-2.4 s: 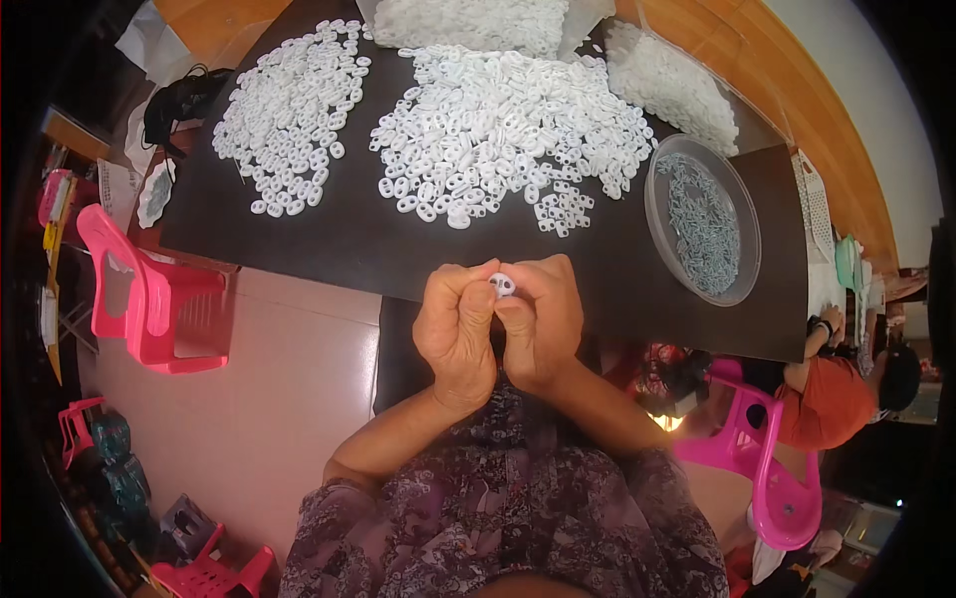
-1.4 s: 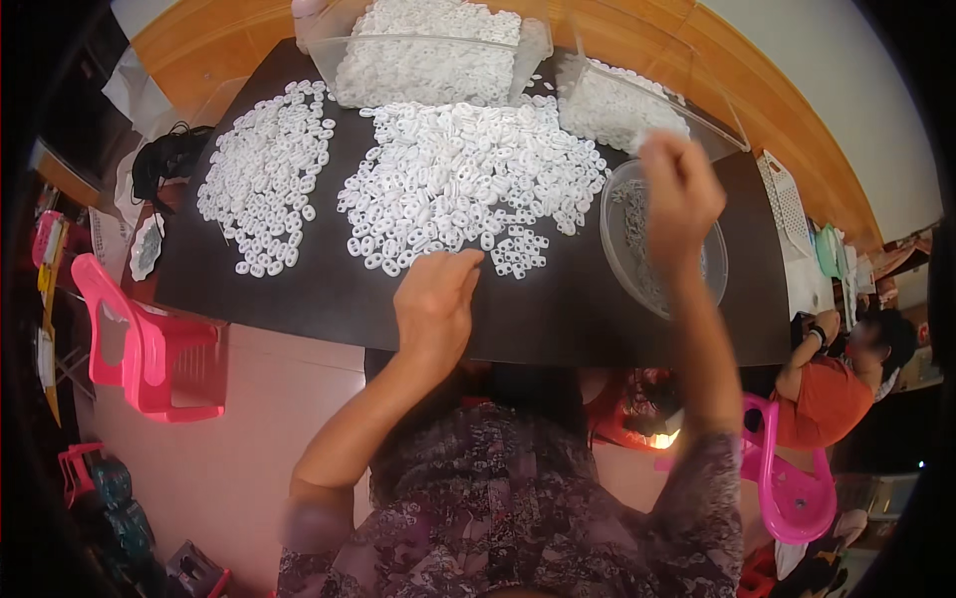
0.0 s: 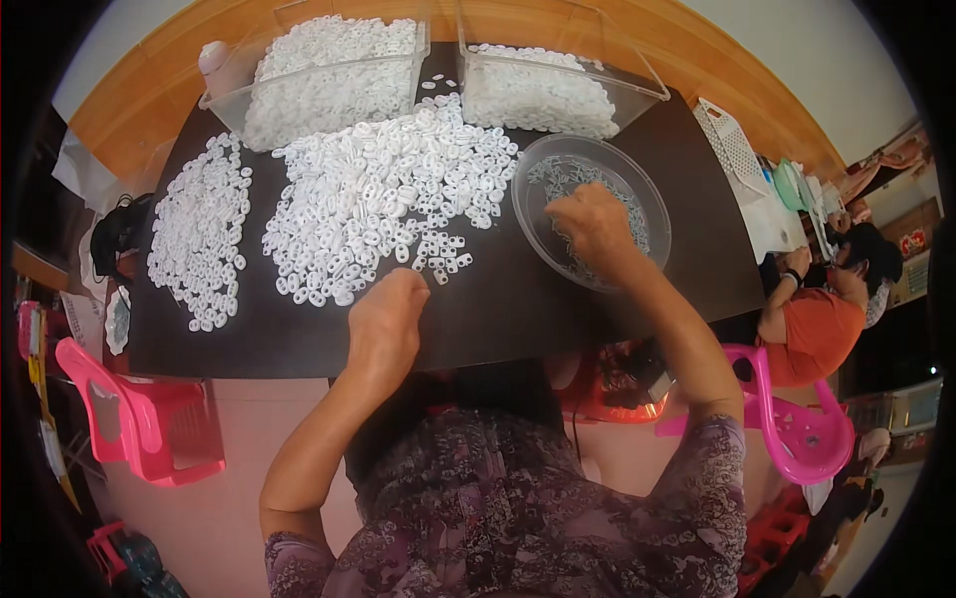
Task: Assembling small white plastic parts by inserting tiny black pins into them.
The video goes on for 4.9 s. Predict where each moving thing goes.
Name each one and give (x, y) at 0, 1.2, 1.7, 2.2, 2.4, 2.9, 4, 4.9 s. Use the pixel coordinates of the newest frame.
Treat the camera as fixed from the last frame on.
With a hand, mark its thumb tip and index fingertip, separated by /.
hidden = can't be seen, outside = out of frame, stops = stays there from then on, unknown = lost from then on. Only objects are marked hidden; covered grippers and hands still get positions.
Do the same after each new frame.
small white plastic insert: hidden (421, 308) (404, 309) (392, 314) (391, 317) (391, 321) (385, 328) (354, 334)
tiny dark metal pin: hidden hidden (418, 307) (403, 317) (402, 317) (400, 320) hidden (363, 331)
left hand: (421, 297)/(417, 294) (427, 310)/(426, 302) (401, 310)/(406, 301) (391, 316)/(394, 308) (391, 318)/(391, 309) (391, 322)/(393, 314) (388, 330)/(390, 322) (353, 339)/(353, 325)
right hand: (559, 224)/(555, 213) (567, 213)/(565, 210) (432, 301)/(425, 288) (415, 316)/(410, 299) (412, 316)/(408, 297) (409, 321)/(407, 302) (400, 322)/(403, 321) (386, 272)/(378, 262)

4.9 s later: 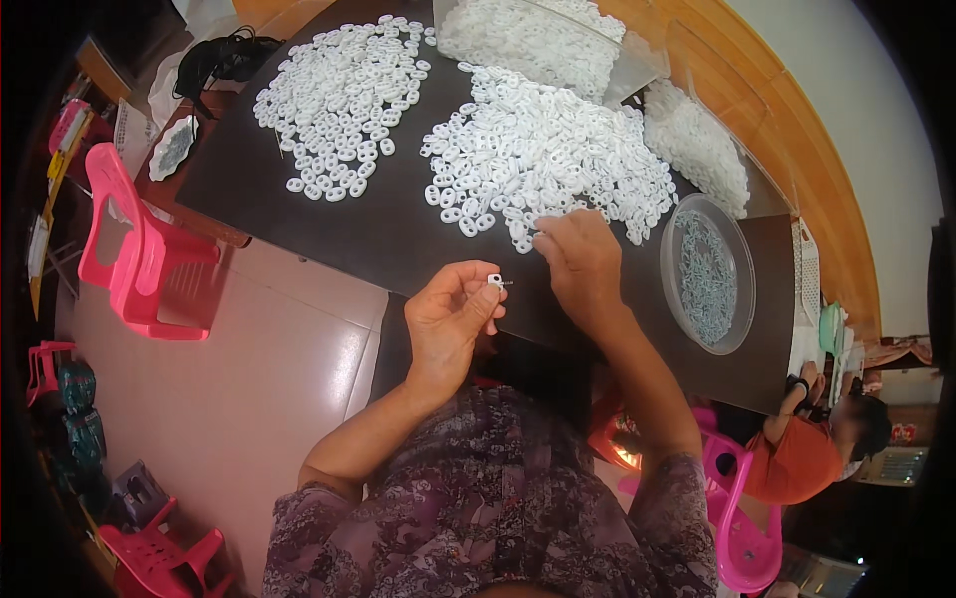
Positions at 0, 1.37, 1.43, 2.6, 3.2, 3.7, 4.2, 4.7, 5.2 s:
small white plastic insert: (494, 281) (510, 273) (512, 273) (513, 275) (513, 273) (516, 267) (519, 273) stops
tiny dark metal pin: (506, 283) (523, 274) (525, 276) (524, 277) (526, 276) (527, 270) (532, 275) (527, 276) (524, 277)
white oval two-hole shell: hidden hidden hidden hidden (533, 223) (548, 233) (546, 254) (538, 264) (535, 266)
white oval plastic piece: hidden (576, 240) (573, 243) hidden hidden (566, 264) stops
left hand: (494, 286)/(495, 271) (510, 277)/(514, 263) (510, 277)/(514, 263) (511, 278)/(515, 264) (513, 277)/(516, 263) (517, 273)/(521, 252) (520, 277)/(523, 260) (519, 279)/(521, 265) (517, 278)/(517, 270)
right hand: (542, 238)/(541, 225) (573, 250)/(572, 239) (574, 252)/(574, 241) (535, 227)/(540, 223) (534, 226)/(544, 222) (555, 243)/(546, 226) (559, 249)/(542, 247) (546, 272)/(541, 257) (544, 275)/(538, 258)

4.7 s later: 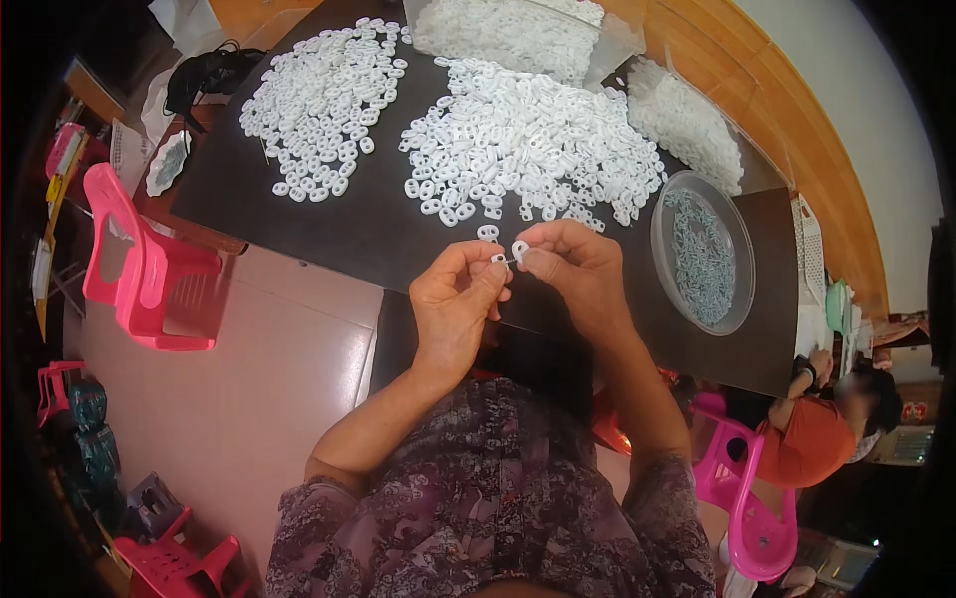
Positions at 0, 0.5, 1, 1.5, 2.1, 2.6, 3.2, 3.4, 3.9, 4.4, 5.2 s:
small white plastic insert: (499, 260) (496, 262) (500, 263) (506, 267) (514, 264) (517, 276) (517, 275) (516, 274) (516, 274) (518, 281) (557, 253)
white oval two-hole shell: (520, 250) (517, 251) (509, 256) (509, 259) (511, 257) (516, 267) (514, 268) (514, 269) (516, 273) (518, 281) (557, 253)
left hand: (500, 265)/(503, 252) (499, 264)/(500, 257) (505, 267)/(506, 259) (507, 270)/(509, 245) (503, 263)/(508, 242) (507, 273)/(510, 255) (506, 278)/(509, 256) (506, 275)/(506, 252) (503, 277)/(507, 257) (504, 280)/(506, 265) (515, 279)/(525, 257)
right hand: (528, 257)/(523, 242) (526, 260)/(519, 244) (523, 264)/(516, 248) (529, 264)/(522, 252) (517, 281)/(517, 250) (519, 289)/(523, 254) (520, 288)/(522, 254) (519, 285)/(524, 255) (510, 287)/(525, 258) (512, 287)/(527, 265) (570, 264)/(576, 250)

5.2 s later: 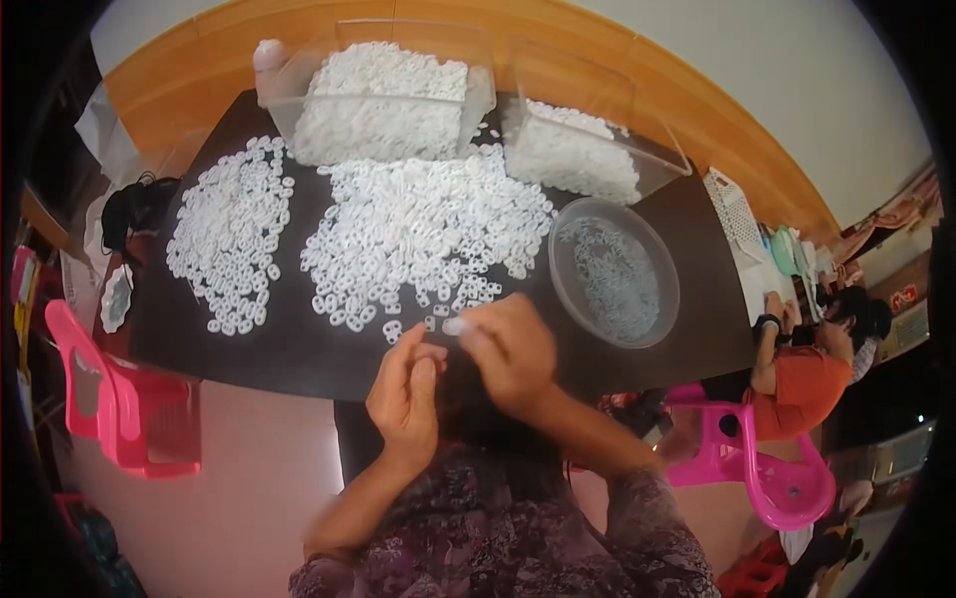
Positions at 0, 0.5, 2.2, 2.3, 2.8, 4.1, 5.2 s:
small white plastic insert: hidden hidden hidden hidden (422, 334) (453, 357) hidden
left hand: (423, 359)/(428, 336) (385, 337)/(383, 318) (404, 330)/(399, 323) (399, 331)/(392, 325) (417, 339)/(413, 335) (456, 358)/(449, 361) outside
right hand: (469, 332)/(468, 319) (621, 137)/(620, 119) (449, 341)/(453, 337) (453, 343)/(456, 339) (595, 277)/(596, 273) (563, 272)/(565, 276) (566, 269)/(570, 267)

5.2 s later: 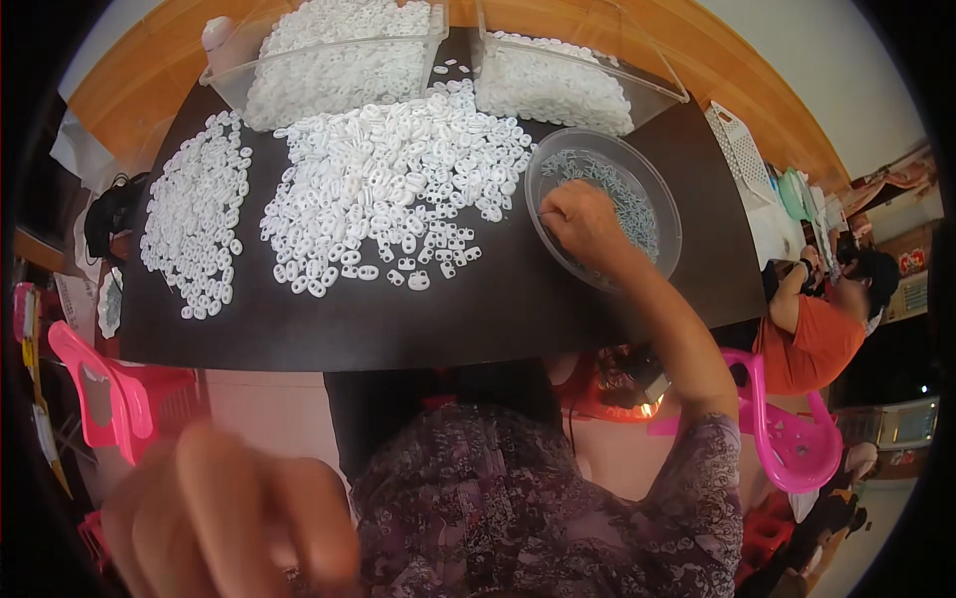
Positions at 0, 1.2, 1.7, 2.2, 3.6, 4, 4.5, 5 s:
small white plastic insert: hidden (416, 303) (408, 303) (397, 303) (381, 305) (385, 309) (347, 307) (343, 308)
tiny dark metal pin: hidden hidden (420, 297) (411, 303) (392, 306) (377, 305) (359, 304) (353, 304)
right hand: (551, 214)/(555, 213) (448, 290)/(440, 282) (432, 304)/(428, 287) (423, 308)/(420, 290) (402, 311)/(399, 300) (401, 305)/(400, 298) (399, 275)/(392, 264) (381, 275)/(379, 266)

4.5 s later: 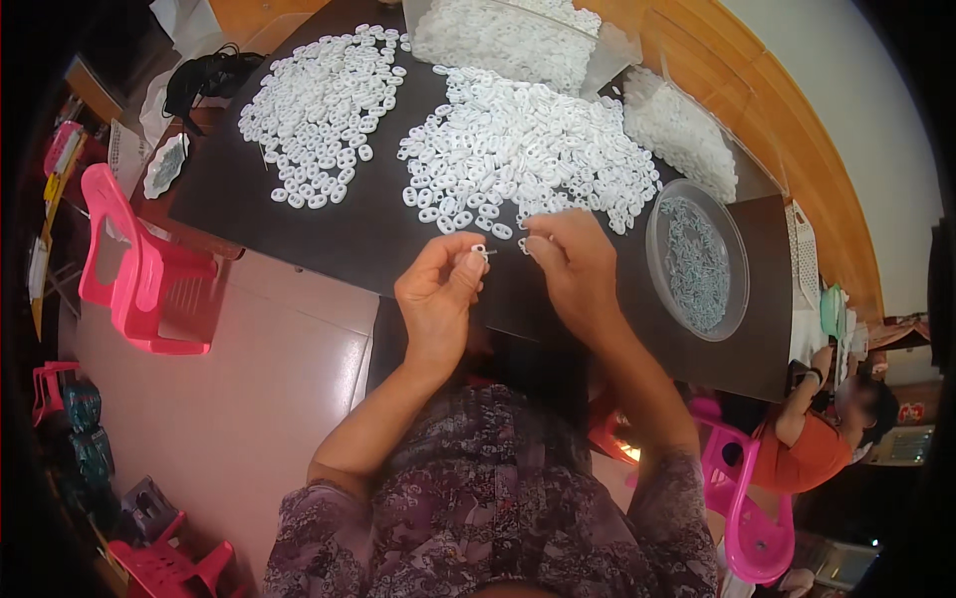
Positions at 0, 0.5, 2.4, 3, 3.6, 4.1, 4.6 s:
white oval two-hole shell: (500, 230) (504, 232) (532, 269) (533, 273) (537, 282) (544, 281) (539, 289)
small white plastic insert: (478, 251) (475, 250) (514, 274) (526, 280) (538, 291) (543, 290) (536, 300)
tiny dark metal pin: (491, 253) (487, 250) (522, 276) hidden hidden hidden hidden
left hand: (481, 254)/(485, 244) (475, 252)/(478, 241) (518, 275)/(517, 267) (530, 280)/(531, 259) (528, 285)/(533, 267) stops
right hand: (532, 242)/(530, 230) (506, 238)/(512, 229) (543, 270)/(535, 256) (549, 278)/(542, 265) (544, 304)/(547, 274) stops

